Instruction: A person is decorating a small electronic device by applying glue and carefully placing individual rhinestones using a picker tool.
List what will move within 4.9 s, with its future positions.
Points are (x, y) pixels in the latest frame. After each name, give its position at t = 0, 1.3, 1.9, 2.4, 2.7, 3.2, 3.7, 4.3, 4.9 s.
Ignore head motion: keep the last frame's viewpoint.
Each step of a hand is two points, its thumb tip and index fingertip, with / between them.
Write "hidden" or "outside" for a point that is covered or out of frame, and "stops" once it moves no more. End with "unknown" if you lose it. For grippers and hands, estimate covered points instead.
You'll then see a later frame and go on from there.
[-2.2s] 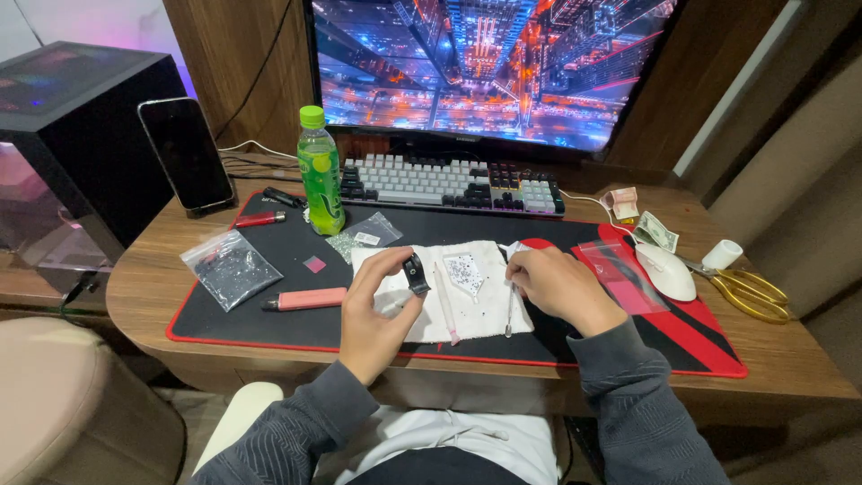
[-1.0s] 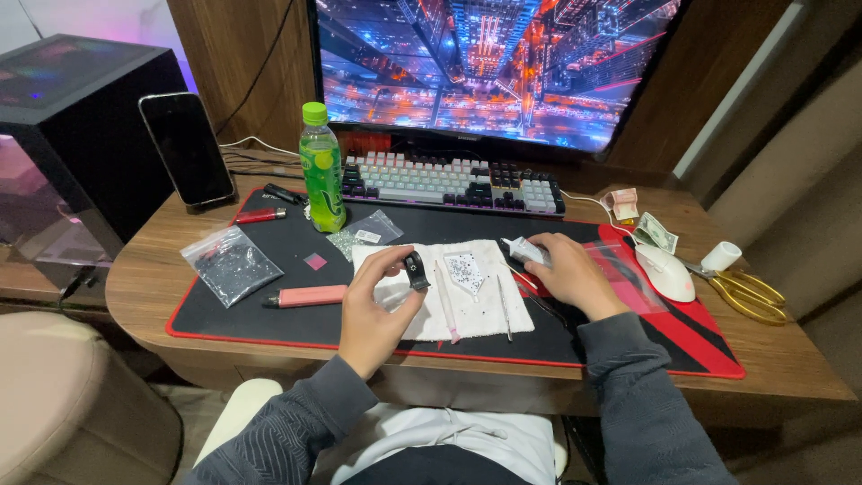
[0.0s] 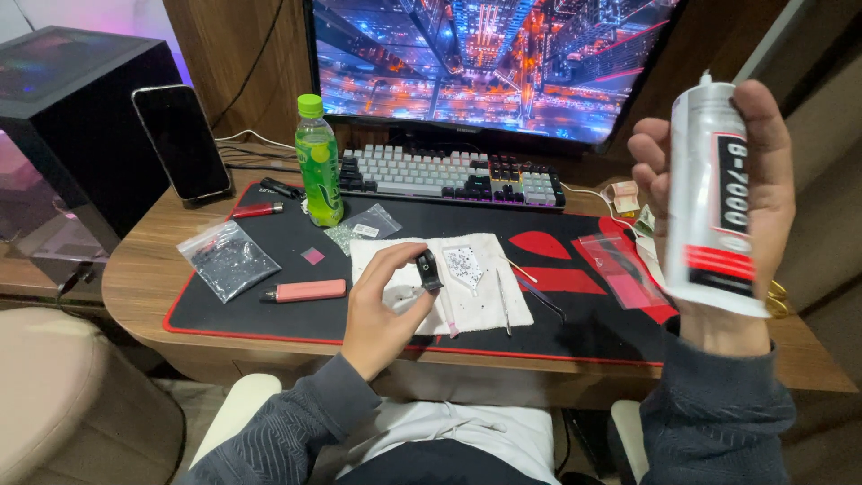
small black device: (428, 269) (539, 267) (536, 271) stops
white B-7000 glue tube: (714, 199) (769, 287) (752, 298) (752, 297) (749, 296) (750, 294) (749, 292) (745, 287) (744, 283)
left hand: (423, 290)/(424, 249) (534, 298)/(552, 222) (519, 301)/(546, 225) stops
right hand: (695, 156)/(747, 87) (657, 290)/(631, 241) (629, 298)/(614, 247) (629, 297)/(616, 249) (626, 298)/(613, 250) (624, 294)/(615, 251) (622, 294)/(613, 252) (628, 287)/(614, 245) (627, 283)/(619, 240)

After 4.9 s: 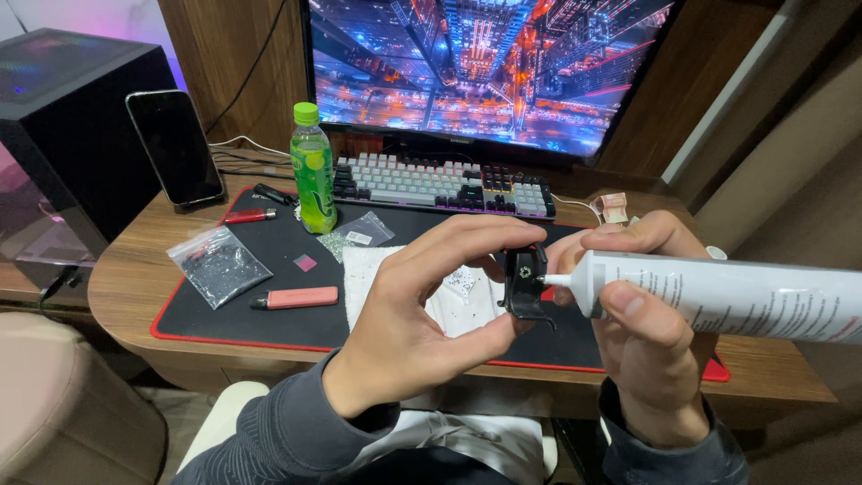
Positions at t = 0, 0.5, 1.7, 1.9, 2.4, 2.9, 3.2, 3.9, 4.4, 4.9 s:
small black device: (524, 280) (522, 279) (518, 267) (503, 253) (464, 216) (461, 214) (468, 219) (476, 226) (507, 259) (507, 261)
white B-7000 glue tube: (725, 295) (726, 296) (788, 193) (698, 194) (596, 217) (541, 235) (528, 251) (550, 258) (550, 258) hidden
cotton swab: hidden hidden hidden (526, 279) (526, 279) (526, 279) (526, 279) (553, 263) (575, 251) (555, 265)
left hand: (513, 311)/(535, 238) (512, 310)/(534, 236) (521, 305)/(522, 229) (509, 283)/(509, 215) (469, 246)/(460, 182) (467, 245)/(458, 181) (474, 250)/(466, 189) (481, 260)/(476, 192) (513, 299)/(518, 219) (514, 298)/(517, 219)
right hand: (615, 294)/(606, 252) (613, 293)/(604, 254) (780, 184)/(689, 194) (611, 179)/(631, 157) (574, 209)/(623, 161) (520, 256)/(518, 216) (508, 257)/(505, 242) (527, 248)/(521, 245) (582, 253)/(590, 245) (563, 269)/(559, 255)

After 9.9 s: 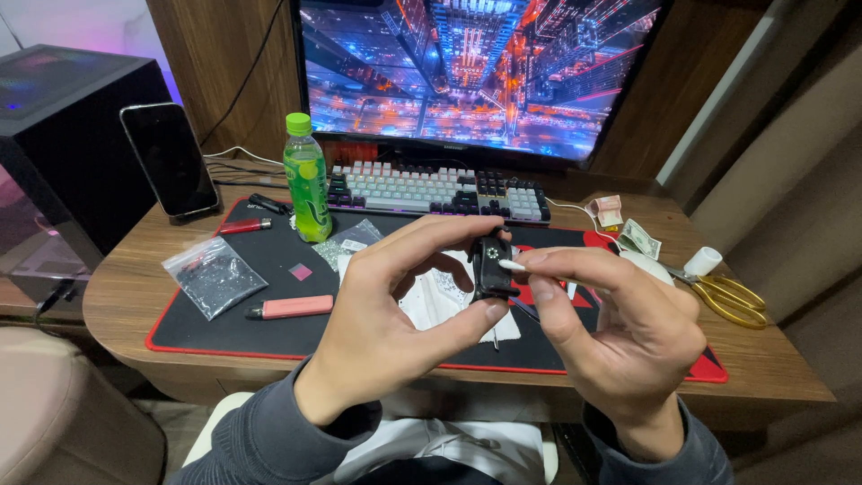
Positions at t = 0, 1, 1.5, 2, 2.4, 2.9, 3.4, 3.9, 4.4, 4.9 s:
cotton swab: (535, 271) (536, 270) (537, 269) (551, 271) (563, 267) (545, 274) (538, 274) stops
right hand: (540, 275)/(540, 261) (541, 276)/(541, 260) (542, 274)/(541, 261) (551, 273)/(552, 259) (566, 268)/(566, 260) (553, 276)/(553, 264) (546, 278)/(546, 266) stops

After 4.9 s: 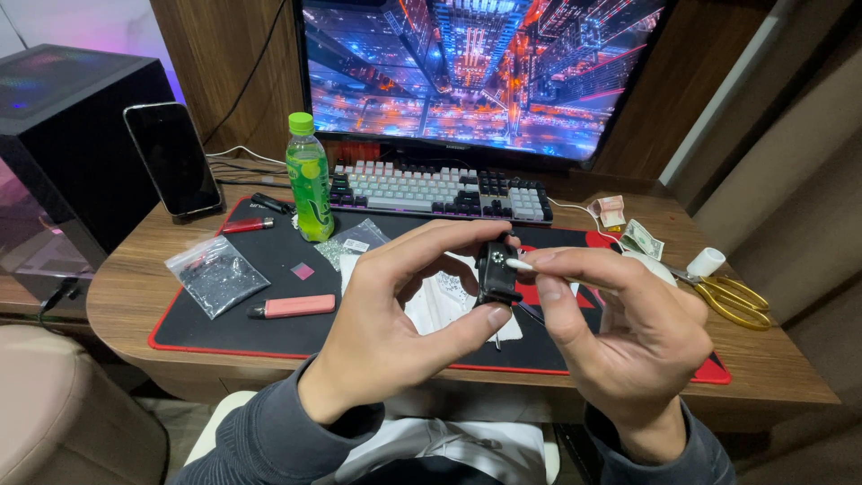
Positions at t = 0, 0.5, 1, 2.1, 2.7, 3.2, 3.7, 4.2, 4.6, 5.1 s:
small black device: (498, 269) (496, 269) (499, 276) (511, 339) (412, 193) (384, 173) (388, 176) stops
cotton swab: (541, 269) (538, 271) (585, 269) (613, 279) hidden hidden hidden hidden hidden hidden
white rhinestone picker pen with pink end: hidden hidden hidden hidden (435, 307) (435, 307) (435, 313) (482, 236) (509, 241) (441, 234)
left hand: (504, 311)/(506, 229) (504, 310)/(504, 226) (503, 318)/(509, 231) (495, 379)/(548, 298) (418, 227)/(416, 162) (391, 200)/(390, 146) (395, 205)/(392, 150) (399, 206)/(396, 152) stops
right hand: (547, 276)/(549, 262) (543, 278)/(545, 266) (580, 265)/(573, 259) (633, 273)/(601, 274) (501, 238)/(501, 241) (484, 267)/(486, 270) (447, 316)/(427, 309) (473, 242)/(476, 241) (482, 246)/(479, 234) (424, 249)/(428, 259)

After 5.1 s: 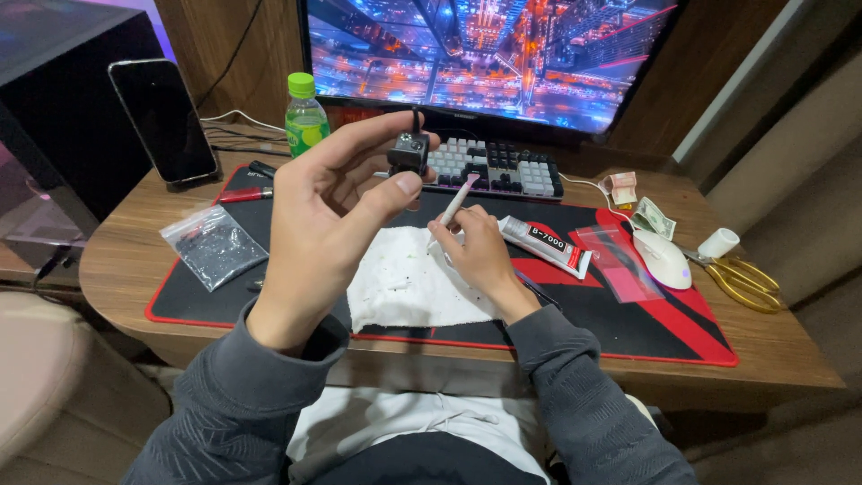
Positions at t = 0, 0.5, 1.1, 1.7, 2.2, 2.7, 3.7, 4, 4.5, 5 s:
small black device: (409, 150) (411, 152) (416, 153) (480, 212) (514, 251) (519, 255) (515, 255) (513, 254) (469, 253) (449, 261)
white rhinestone picker pen with pink end: (453, 210) (447, 211) (454, 208) (638, 157) (713, 196) (809, 368) (751, 412) (739, 406) (690, 271) (630, 296)
left hand: (416, 180)/(415, 122) (420, 179)/(416, 120) (422, 182)/(420, 124) (484, 249)/(492, 169) (519, 293)/(522, 199) (515, 299)/(529, 199) (507, 295)/(524, 203) (505, 294)/(522, 200) (478, 286)/(472, 212) (460, 295)/(453, 224)
right hand: (432, 225)/(435, 235) (428, 231)/(437, 241) (433, 226)/(439, 236) (616, 156)/(585, 171) (659, 204)/(618, 209) (631, 301)/(624, 269) (595, 305)/(595, 280) (592, 307)/(592, 278) (556, 255)/(545, 242) (514, 270)/(504, 252)

